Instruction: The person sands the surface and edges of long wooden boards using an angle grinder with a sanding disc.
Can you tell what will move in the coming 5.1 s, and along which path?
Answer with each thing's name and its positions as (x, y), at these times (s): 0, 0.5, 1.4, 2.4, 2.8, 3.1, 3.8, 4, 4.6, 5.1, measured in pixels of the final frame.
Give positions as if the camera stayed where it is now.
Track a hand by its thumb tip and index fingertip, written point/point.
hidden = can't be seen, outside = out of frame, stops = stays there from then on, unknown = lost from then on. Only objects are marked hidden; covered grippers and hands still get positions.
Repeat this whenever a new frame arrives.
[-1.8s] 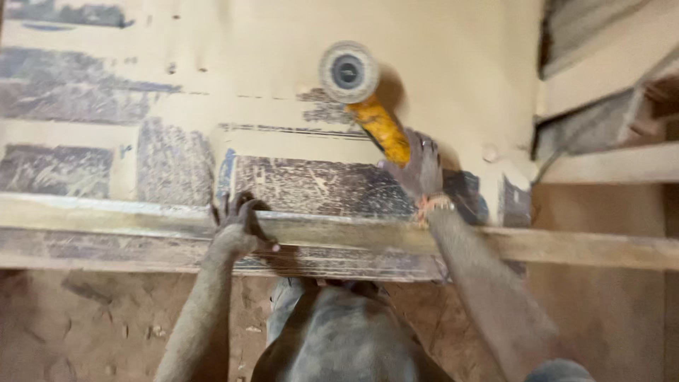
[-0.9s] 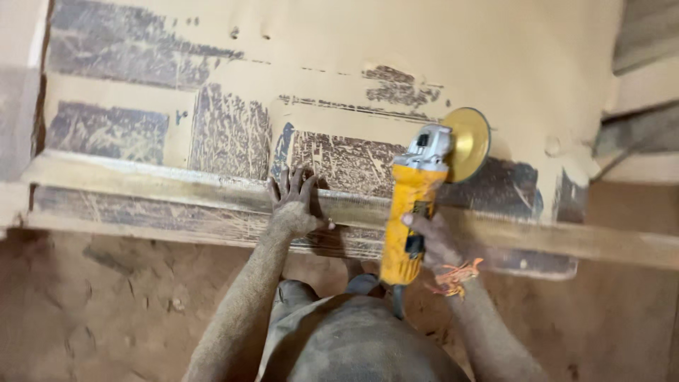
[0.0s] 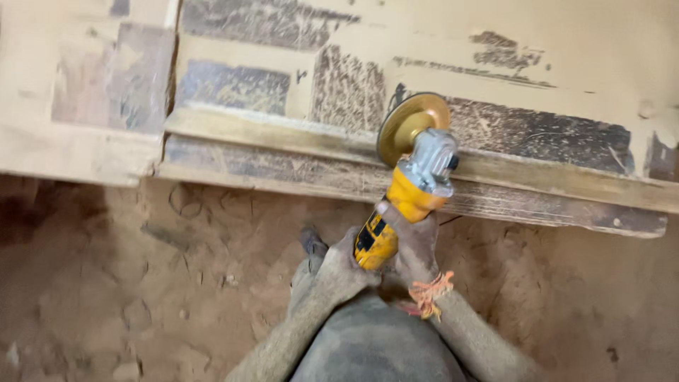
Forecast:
yellow angle grinder with sanding disc: (411, 191) (413, 161) (338, 167) (226, 160) (250, 167) (282, 176) (385, 201) (421, 209) (482, 225) (378, 193)
left hand: (381, 276)/(368, 237) (356, 238)/(356, 233) (353, 240)/(353, 211) (254, 191)/(260, 173) (276, 202)/(283, 184) (307, 217)/(316, 197) (400, 250)/(405, 226) (433, 259)/(440, 239) (489, 273)/(487, 256) (394, 241)/(393, 221)
right hand: (383, 206)/(399, 190) (394, 163)/(409, 149) (315, 175)/(341, 138) (198, 152)/(225, 114) (220, 158)/(252, 121) (249, 162)/(287, 128) (363, 178)/(393, 152) (405, 186)/(436, 166) (481, 197)/(496, 182) (362, 173)/(390, 147)

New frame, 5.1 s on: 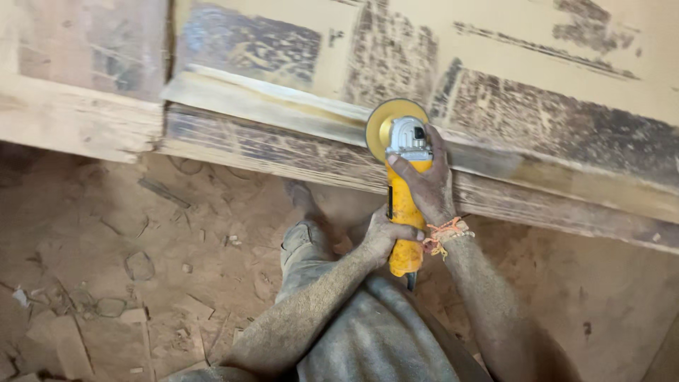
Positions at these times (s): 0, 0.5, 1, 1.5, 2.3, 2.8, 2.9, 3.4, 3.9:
yellow angle grinder with sanding disc: (406, 180) (273, 142) (262, 135) (329, 158) (447, 196) (512, 206) (522, 211) (479, 209) (344, 179)
left hand: (418, 236)/(417, 211) (305, 192)/(310, 173) (291, 184)/(298, 161) (353, 216)/(360, 195) (453, 250)/(457, 231) (511, 256)/(511, 243) (518, 258)/(517, 244) (482, 262)/(482, 243) (367, 229)/(365, 207)
right hand: (394, 158)/(426, 127) (237, 126)/(271, 80) (224, 116)/(261, 70) (296, 135)/(336, 96) (438, 172)/(473, 147) (518, 182)/(536, 163) (529, 183)/(561, 169) (478, 184)/(504, 161) (320, 162)/(333, 121)

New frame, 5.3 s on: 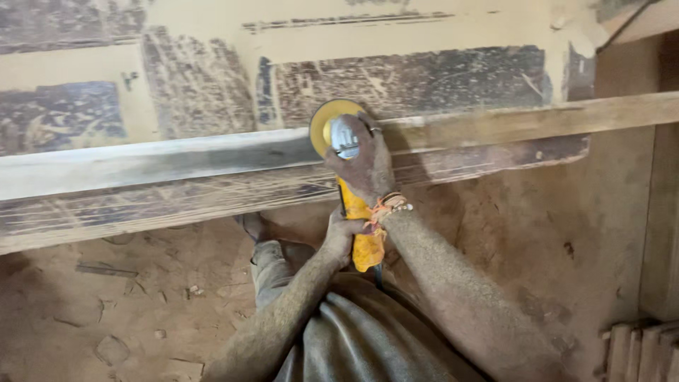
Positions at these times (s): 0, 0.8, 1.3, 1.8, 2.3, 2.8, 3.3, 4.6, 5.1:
yellow angle grinder with sanding disc: (353, 178) (403, 188) (325, 187) (430, 194) (536, 194) (493, 202) (347, 202) (593, 192) (524, 174)
left hand: (371, 227)/(373, 206) (415, 237)/(417, 220) (351, 236)/(353, 213) (448, 239)/(446, 215) (543, 239)/(539, 230) (509, 249)/(503, 232) (383, 240)/(377, 216) (598, 237)/(590, 220) (541, 217)/(530, 201)
right hand: (330, 152)/(347, 119) (387, 165)/(404, 138) (300, 178)/(336, 136) (410, 173)/(444, 132) (534, 169)/(551, 143) (489, 185)/(491, 156) (321, 195)/(337, 139) (596, 165)/(626, 139) (517, 148)/(528, 114)

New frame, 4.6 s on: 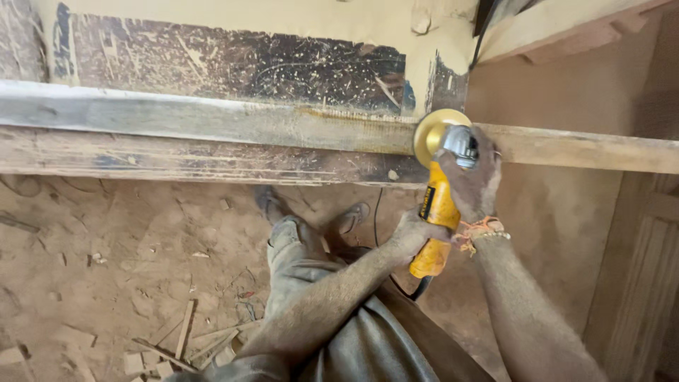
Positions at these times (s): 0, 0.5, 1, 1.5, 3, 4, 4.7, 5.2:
yellow angle grinder with sanding disc: (446, 186) (355, 157) (254, 140) (274, 151) (463, 179) (295, 183) (329, 188) (415, 200)
left hand: (450, 235)/(450, 218) (376, 206)/(377, 190) (285, 188)/(289, 170) (300, 200)/(308, 183) (470, 227)/(472, 210) (321, 228)/(325, 207) (347, 238)/(355, 217) (422, 248)/(427, 233)
right hand: (442, 155)/(474, 128) (333, 126)/(350, 92) (226, 113)/(235, 71) (235, 123)/(276, 81) (456, 148)/(483, 126) (260, 163)/(286, 124) (301, 165)/(333, 129) (402, 170)/(431, 145)

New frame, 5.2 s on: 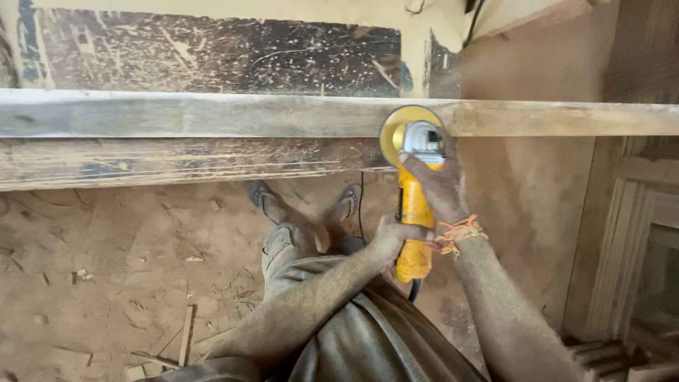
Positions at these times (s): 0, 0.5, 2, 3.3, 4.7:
yellow angle grinder with sanding disc: (417, 187) (451, 181) (75, 215) outside outside
long wooden board: (339, 117) (339, 117) (205, 103) (182, 103) (154, 115)
left hand: (427, 235)/(431, 220) (456, 231)/(455, 211) (125, 250)/(122, 220) (39, 279)/(29, 245) outside
right hand: (403, 157)/(430, 128) (451, 149)/(479, 124) (258, 131)/(256, 66) (285, 125)/(281, 72) (219, 146)/(217, 97)

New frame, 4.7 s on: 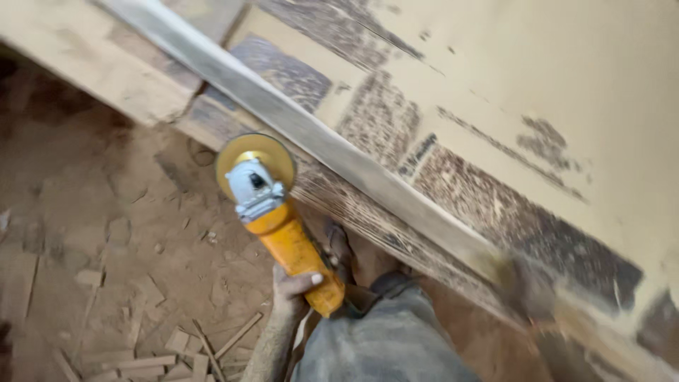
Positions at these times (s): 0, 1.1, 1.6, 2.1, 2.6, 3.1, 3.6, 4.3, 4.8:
yellow angle grinder with sanding disc: (274, 223) (461, 263) (394, 239) (297, 178) (393, 232) (471, 289) (528, 332) (435, 280) (410, 256)
long wooden board: (398, 196) (436, 225) stops
left hand: (315, 279)/(317, 249) (459, 316)/(461, 296) (394, 288)/(400, 267) (301, 219)/(311, 203) (391, 277)/(402, 263) (463, 335)/(468, 321) (516, 374)/(518, 366) (432, 326)/(437, 305) (409, 305)/(417, 285)
right hand: (476, 278)/(503, 250) (463, 243)/(491, 235) (385, 212)/(421, 191) (275, 152)/(317, 126) (386, 201)/(426, 186) (473, 262)/(510, 253) (541, 307)/(570, 297) (429, 255)/(453, 234) (405, 232)/(438, 209)

